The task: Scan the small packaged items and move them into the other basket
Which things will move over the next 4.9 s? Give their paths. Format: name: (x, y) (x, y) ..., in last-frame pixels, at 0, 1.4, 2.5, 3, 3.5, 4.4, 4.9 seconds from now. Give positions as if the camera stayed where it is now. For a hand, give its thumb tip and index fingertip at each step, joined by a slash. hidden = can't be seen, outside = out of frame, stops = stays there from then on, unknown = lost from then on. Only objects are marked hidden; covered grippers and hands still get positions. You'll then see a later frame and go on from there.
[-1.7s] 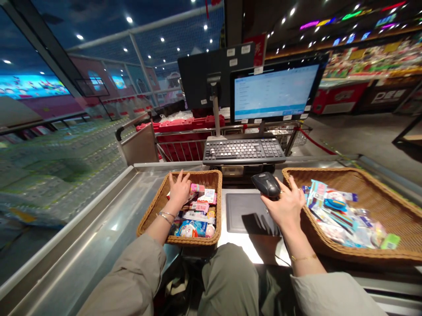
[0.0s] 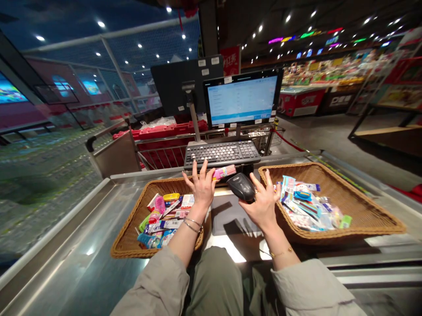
black handheld barcode scanner: (241, 187) (240, 188) (346, 182) (351, 184) (305, 178) (236, 185) (234, 187)
pink and yellow packet: (224, 172) (224, 173) (290, 177) hidden hidden (315, 222) (315, 222)
left hand: (216, 179)/(215, 170) (217, 179)/(215, 170) (273, 180)/(276, 172) (295, 195)/(294, 178) (249, 189)/(250, 177) (185, 197)/(189, 189) (186, 213)/(188, 207)
right hand: (241, 196)/(244, 194) (242, 198)/(243, 195) (331, 188)/(350, 181) (336, 190)/(354, 186) (293, 186)/(307, 177) (233, 194)/(237, 187) (231, 196)/(235, 187)

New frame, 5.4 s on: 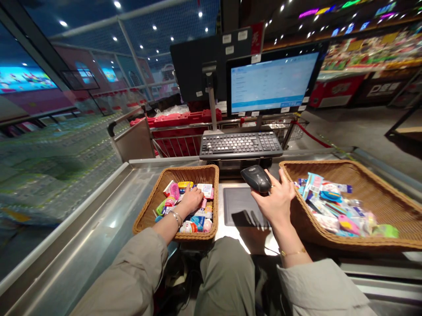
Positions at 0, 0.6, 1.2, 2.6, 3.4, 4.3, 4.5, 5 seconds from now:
slim red and pink packet: (200, 195) (202, 188) (199, 199) (201, 195) (199, 171) (238, 164) stops
left hand: (200, 199)/(201, 199) (199, 180)/(193, 181) (195, 198)/(196, 187) (196, 197)/(198, 189) (190, 178)/(190, 172) (227, 172)/(224, 163) stops
right hand: (253, 188)/(257, 179) (253, 188)/(258, 180) (255, 188)/(261, 176) (257, 189)/(261, 181) (255, 189)/(259, 183) (259, 190)/(261, 188) (258, 191)/(261, 190) (255, 193)/(258, 191)

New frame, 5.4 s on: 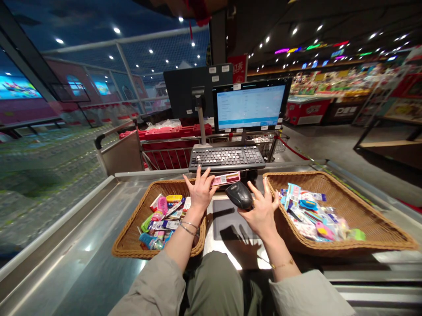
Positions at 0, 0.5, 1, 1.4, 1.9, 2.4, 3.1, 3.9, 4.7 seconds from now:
black handheld barcode scanner: (239, 196) (238, 197) (259, 191) (298, 188) (356, 197) (347, 196) (284, 187) (240, 192) (240, 193)
slim red and pink packet: (226, 178) (226, 179) (235, 178) (259, 176) (296, 185) (311, 215) stops
left hand: (216, 185)/(215, 177) (217, 185)/(215, 178) (225, 185)/(222, 177) (245, 182)/(244, 172) (278, 185)/(281, 178) (287, 194)/(288, 179) (229, 192)/(229, 180) (186, 203)/(189, 192) (170, 231)/(178, 221)
right hand: (241, 205)/(243, 204) (241, 206)/(241, 203) (257, 200)/(261, 194) (290, 194)/(307, 183) (339, 200)/(357, 198) (331, 200)/(349, 195) (278, 194)/(292, 183) (237, 200)/(242, 188) (237, 202)/(242, 189)

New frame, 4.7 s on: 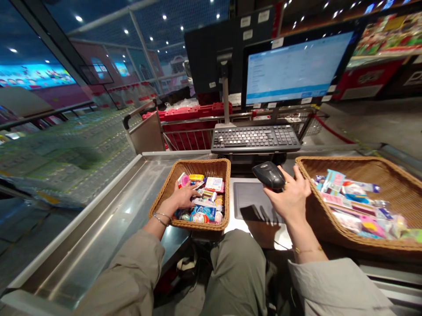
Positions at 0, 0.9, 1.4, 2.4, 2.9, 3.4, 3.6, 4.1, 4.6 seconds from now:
long white and blue packet: (203, 203) (206, 201) (210, 183) (248, 162) (260, 159) stops
left hand: (194, 205)/(201, 197) (194, 201)/(197, 195) (196, 179)/(201, 178) (227, 164)/(231, 159) (238, 164)/(242, 158) stops
right hand: (265, 185)/(272, 172) (269, 185)/(275, 173) (271, 185)/(276, 174) (269, 188)/(271, 183) (268, 188)/(271, 186) (268, 188)/(271, 186) (268, 189)/(271, 185) (268, 189)/(269, 184) (272, 190)/(274, 186)

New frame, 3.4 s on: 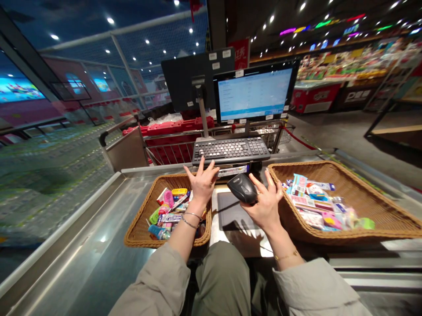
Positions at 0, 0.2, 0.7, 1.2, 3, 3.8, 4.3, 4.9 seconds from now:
black handheld barcode scanner: (243, 189) (243, 189) (243, 189) (246, 188) (353, 186) (273, 181) (249, 183) (246, 184)
long white and blue packet: (233, 171) (233, 171) (233, 171) (234, 170) hidden (329, 210) stops
left hand: (217, 175)/(219, 170) (217, 175)/(220, 170) (216, 174)/(219, 170) (217, 174)/(220, 169) (298, 184)/(296, 172) (231, 188)/(230, 178) (192, 196)/(193, 187) (177, 221)/(180, 218)
right hand: (243, 197)/(246, 194) (244, 197)/(246, 194) (243, 198)/(244, 193) (247, 198)/(248, 194) (335, 191)/(363, 181) (265, 189)/(279, 173) (244, 191)/(253, 176) (241, 192)/(250, 178)

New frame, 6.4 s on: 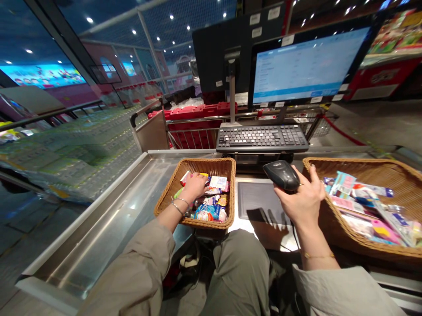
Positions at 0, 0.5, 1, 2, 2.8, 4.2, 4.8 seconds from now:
long white and blue packet: (207, 189) (208, 189) (210, 188) (218, 185) (219, 180) (258, 156) (272, 156)
left hand: (209, 189)/(207, 184) (219, 189)/(221, 190) (199, 187)/(206, 188) (212, 192)/(210, 190) (211, 183)/(210, 181) (237, 164)/(238, 158) (249, 164)/(250, 157)
right hand: (275, 183)/(287, 169) (277, 183)/(288, 170) (278, 183)/(290, 169) (282, 184)/(293, 169) (284, 184)/(293, 172) (284, 186)/(288, 183) (284, 187)/(288, 181)

